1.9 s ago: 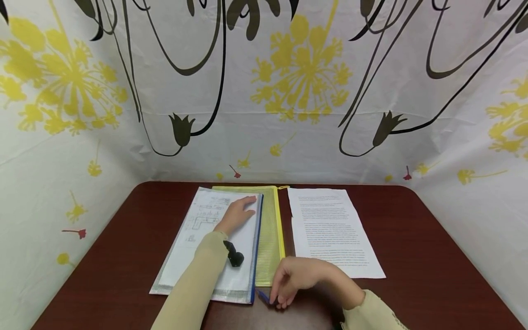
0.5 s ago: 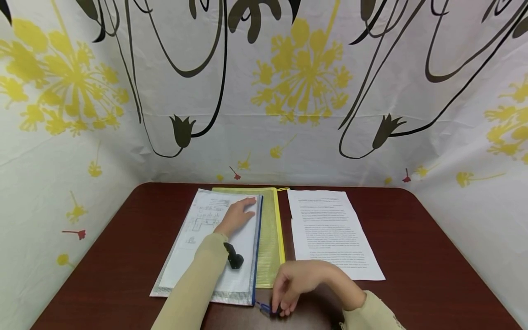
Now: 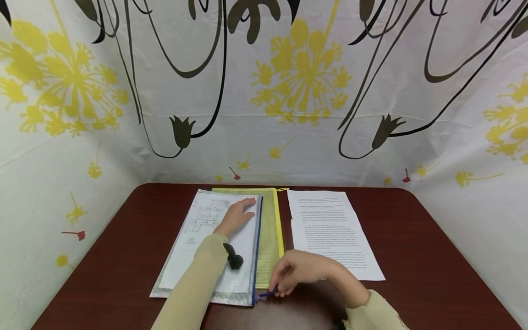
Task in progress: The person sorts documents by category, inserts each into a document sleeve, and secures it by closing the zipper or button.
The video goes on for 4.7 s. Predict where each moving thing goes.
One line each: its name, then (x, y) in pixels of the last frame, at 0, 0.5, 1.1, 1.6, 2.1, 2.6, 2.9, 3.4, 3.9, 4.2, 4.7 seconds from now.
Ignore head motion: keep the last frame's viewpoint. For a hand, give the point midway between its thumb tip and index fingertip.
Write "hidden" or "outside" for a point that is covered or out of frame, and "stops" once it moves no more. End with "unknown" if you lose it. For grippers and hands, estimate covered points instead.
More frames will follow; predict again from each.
clear document sleeve with blue zipper: (211, 243) (211, 243) (211, 243) (212, 243) (212, 243) (211, 243) (209, 243) (184, 241) (156, 240) (147, 241) (148, 241)
right hand: (280, 291) (281, 287) (284, 290) (286, 290) (286, 287) (293, 279) (295, 279) (301, 276) (316, 255) (332, 237) (353, 228)

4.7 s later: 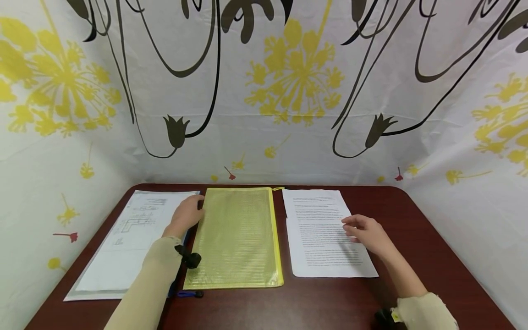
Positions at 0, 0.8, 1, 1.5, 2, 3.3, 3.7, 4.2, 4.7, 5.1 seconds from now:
printed text document: (325, 231) (325, 231) (325, 231) (326, 231) (325, 230) (330, 224) (330, 234) (317, 228) (308, 228) (302, 228)
left hand: (208, 203) (236, 202) (243, 204) (263, 212) (283, 227) (273, 228) stops
right hand: (347, 226) (359, 227) (358, 229) (355, 234) (355, 234) (370, 226) (370, 231) (356, 226) (348, 226) (341, 227)

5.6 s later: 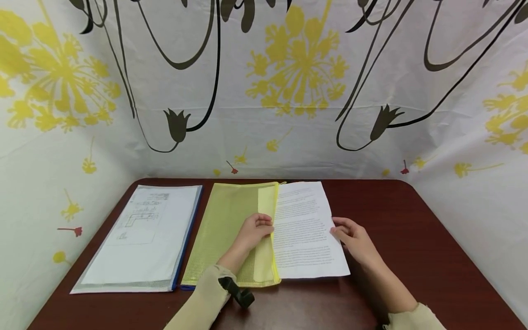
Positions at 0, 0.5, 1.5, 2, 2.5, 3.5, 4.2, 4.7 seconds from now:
yellow mesh zipper sleeve: (236, 232) (235, 233) (235, 233) (239, 233) (238, 233) (244, 235) (250, 239) (250, 240)
printed text document: (297, 229) (296, 231) (292, 231) (283, 234) (283, 233) (257, 235) (249, 239) (249, 240)
left hand: (277, 224) (277, 225) (278, 225) (281, 226) (280, 225) (285, 226) (292, 230) (291, 230)
right hand: (336, 223) (336, 216) (332, 217) (321, 220) (318, 228) (297, 225) (290, 228) (290, 228)

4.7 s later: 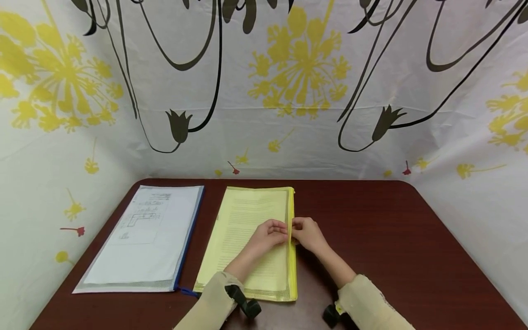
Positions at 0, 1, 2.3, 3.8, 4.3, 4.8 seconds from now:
left hand: (292, 231) (289, 205) (288, 210) stops
right hand: (291, 229) (300, 218) (298, 195) (308, 200) (313, 204) (310, 209)

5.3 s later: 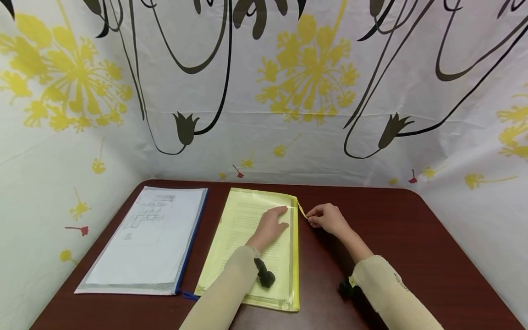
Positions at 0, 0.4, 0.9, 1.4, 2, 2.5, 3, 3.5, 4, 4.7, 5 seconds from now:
right hand: (314, 218) (313, 214) (312, 214) (315, 214) (316, 219) (319, 222) (318, 224) (320, 227) (320, 231) (319, 234) (320, 235)

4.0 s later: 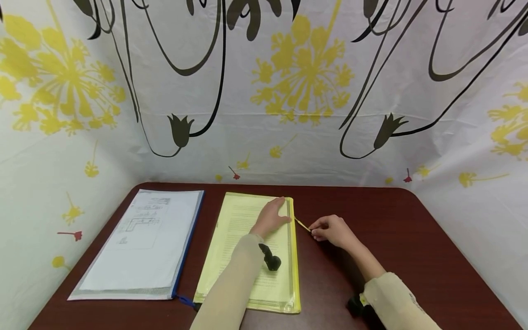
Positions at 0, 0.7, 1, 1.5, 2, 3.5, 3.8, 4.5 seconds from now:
right hand: (316, 231) (316, 234) (317, 236) (318, 241) (320, 246) (322, 264) (324, 269) (327, 282)

